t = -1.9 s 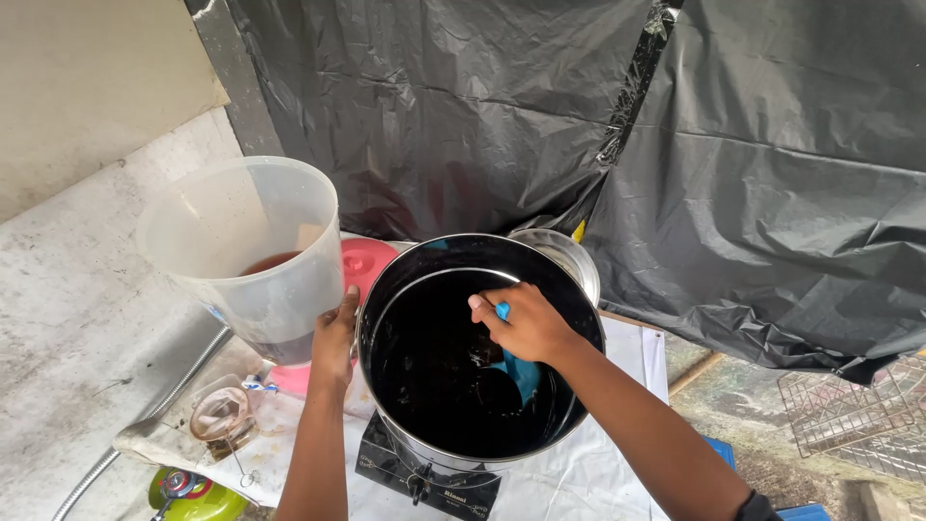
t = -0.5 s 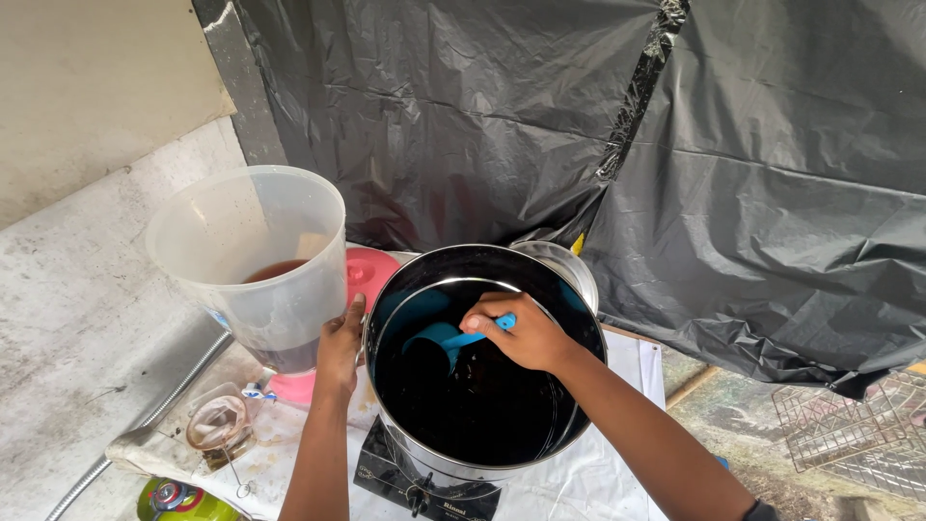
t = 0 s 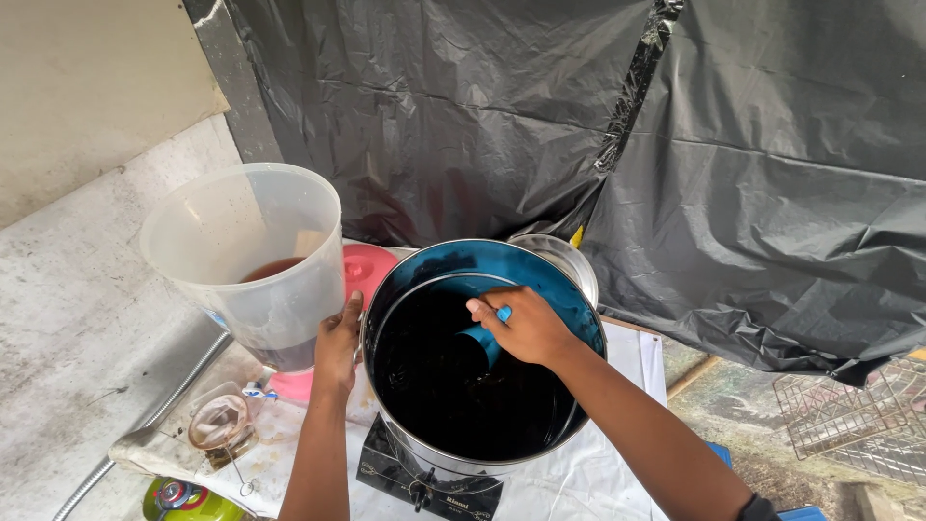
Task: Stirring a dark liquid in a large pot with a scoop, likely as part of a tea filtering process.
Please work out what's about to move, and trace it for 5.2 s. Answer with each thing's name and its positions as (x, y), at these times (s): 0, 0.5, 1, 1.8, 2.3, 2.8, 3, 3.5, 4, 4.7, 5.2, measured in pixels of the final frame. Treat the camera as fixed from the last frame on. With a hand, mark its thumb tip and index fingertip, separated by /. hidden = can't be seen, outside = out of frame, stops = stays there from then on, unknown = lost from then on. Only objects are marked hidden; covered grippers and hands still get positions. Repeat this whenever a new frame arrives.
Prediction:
blue plastic scoop: (485, 334) (511, 372) (489, 394) (465, 338) (499, 339) (510, 382) (502, 393) (466, 390) (454, 347) (504, 360) (502, 393)
right hand: (470, 297)/(476, 323) (475, 305)/(475, 332) (477, 294)/(467, 341) (469, 298)/(473, 322) (471, 305)/(500, 328) (467, 317)/(482, 343) (466, 320)/(478, 349) (470, 305)/(470, 342) (465, 304)/(467, 328) (471, 305)/(479, 327) (470, 309)/(467, 348)

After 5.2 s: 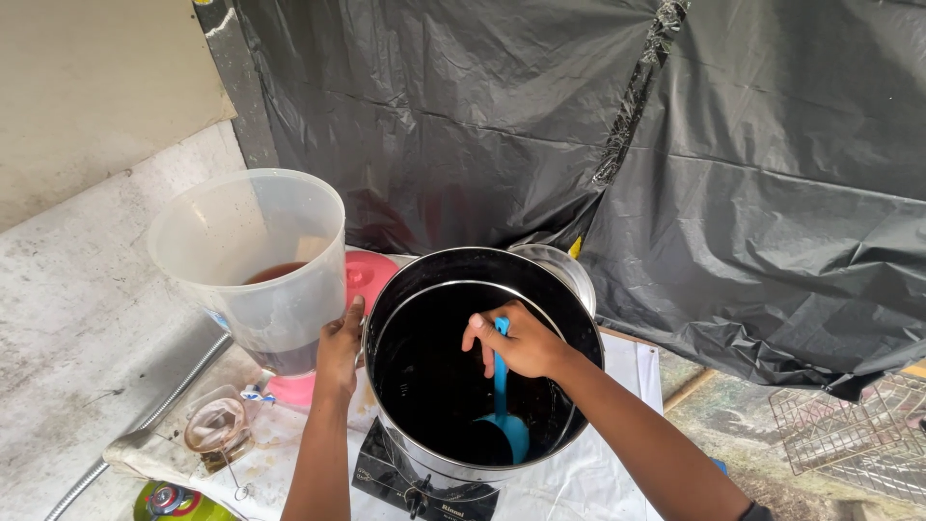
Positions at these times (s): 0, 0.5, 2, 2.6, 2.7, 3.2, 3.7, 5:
blue plastic scoop: (501, 398) (457, 389) (508, 395) (467, 394) (459, 386) (455, 349) (488, 339) (474, 394)
right hand: (471, 315)/(467, 354) (468, 311)/(461, 348) (477, 311)/(476, 344) (486, 299)/(466, 342) (482, 304)/(462, 341) (466, 310)/(467, 324) (475, 305)/(493, 329) (474, 313)/(473, 353)

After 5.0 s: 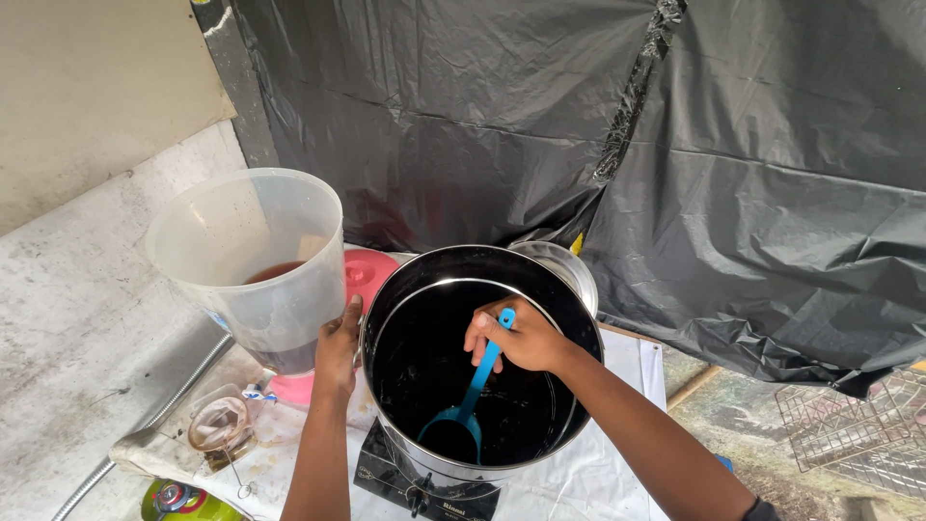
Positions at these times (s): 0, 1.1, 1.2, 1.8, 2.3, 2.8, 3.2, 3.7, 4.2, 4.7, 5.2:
blue plastic scoop: (472, 394) (488, 341) (496, 350) (505, 397) (479, 391) (469, 346) (491, 338) (510, 374) (486, 402) (452, 380) (472, 334)
right hand: (471, 312)/(471, 352) (469, 312)/(477, 330) (469, 315)/(480, 335) (467, 316)/(472, 352) (484, 294)/(467, 336) (478, 293)/(468, 314) (476, 296)/(480, 321) (477, 305)/(483, 335) (462, 316)/(462, 350) (466, 307)/(457, 329) (465, 306)/(471, 327)

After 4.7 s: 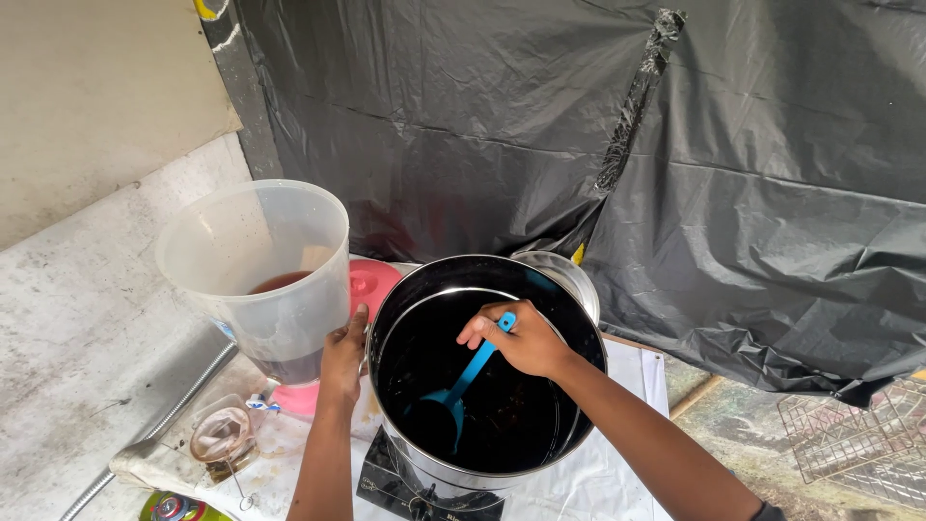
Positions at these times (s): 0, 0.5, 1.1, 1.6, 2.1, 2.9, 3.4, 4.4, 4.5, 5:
blue plastic scoop: (457, 388) (476, 342) (514, 373) (502, 405) (476, 381) (505, 359) (512, 395) (456, 359) (459, 348) (490, 362)
right hand: (471, 315)/(462, 337) (470, 315)/(475, 335) (478, 315)/(481, 338) (477, 315)/(474, 356) (486, 300)/(477, 333) (475, 314)/(482, 335) (472, 333)/(476, 360) (467, 349)/(463, 348) (462, 356)/(457, 339) (457, 350)/(464, 357)

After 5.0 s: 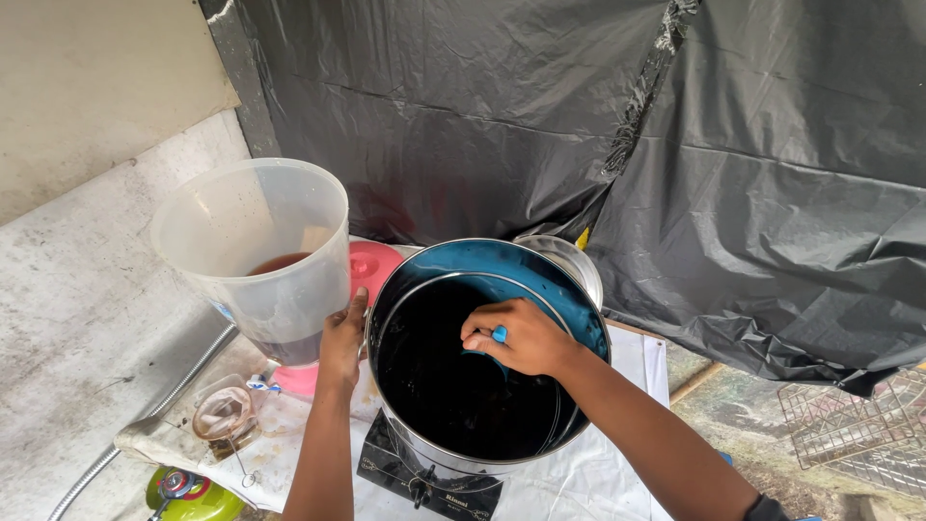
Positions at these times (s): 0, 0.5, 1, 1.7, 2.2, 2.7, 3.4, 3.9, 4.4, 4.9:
blue plastic scoop: (492, 347) (518, 379) (495, 393) (457, 350) (465, 335) (492, 339) (480, 326) (506, 354) (501, 387) (452, 356)
right hand: (458, 334)/(466, 342) (472, 326)/(477, 356) (494, 309)/(475, 350) (477, 318)/(468, 330) (458, 379)/(454, 350) (474, 439)/(470, 390) (460, 375)/(469, 350) (467, 353)/(469, 344) (481, 335)/(482, 344) (476, 373)/(461, 343)

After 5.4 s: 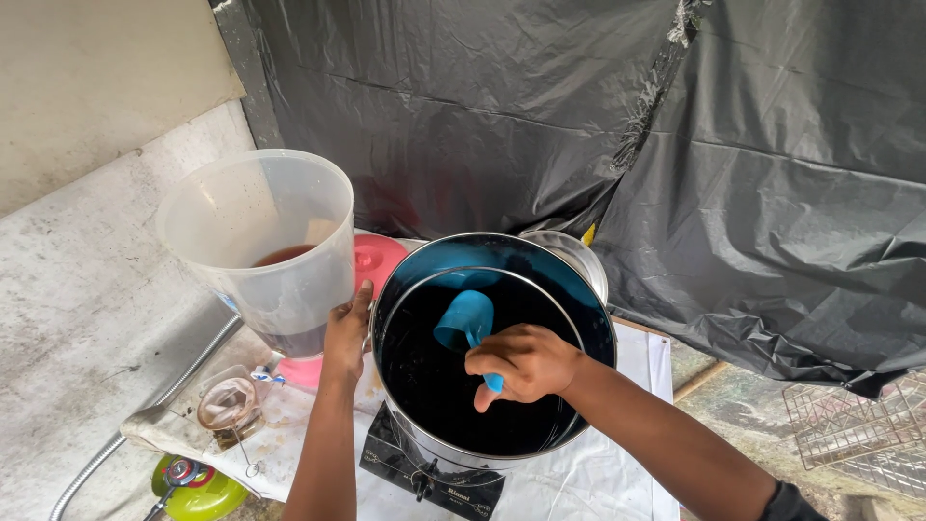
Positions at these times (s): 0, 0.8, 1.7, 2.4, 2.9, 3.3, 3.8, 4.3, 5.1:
blue plastic scoop: (473, 334) (491, 334) (504, 378) (452, 343) (485, 346) (518, 366) (482, 391) (445, 353) (499, 346)
right hand: (476, 414)/(457, 364) (459, 402)/(463, 366) (482, 342)/(480, 341) (471, 330)/(469, 323) (476, 320)/(483, 319) (486, 314)/(491, 330) (476, 328)/(479, 338) (473, 326)/(469, 316) (471, 310)/(491, 316)

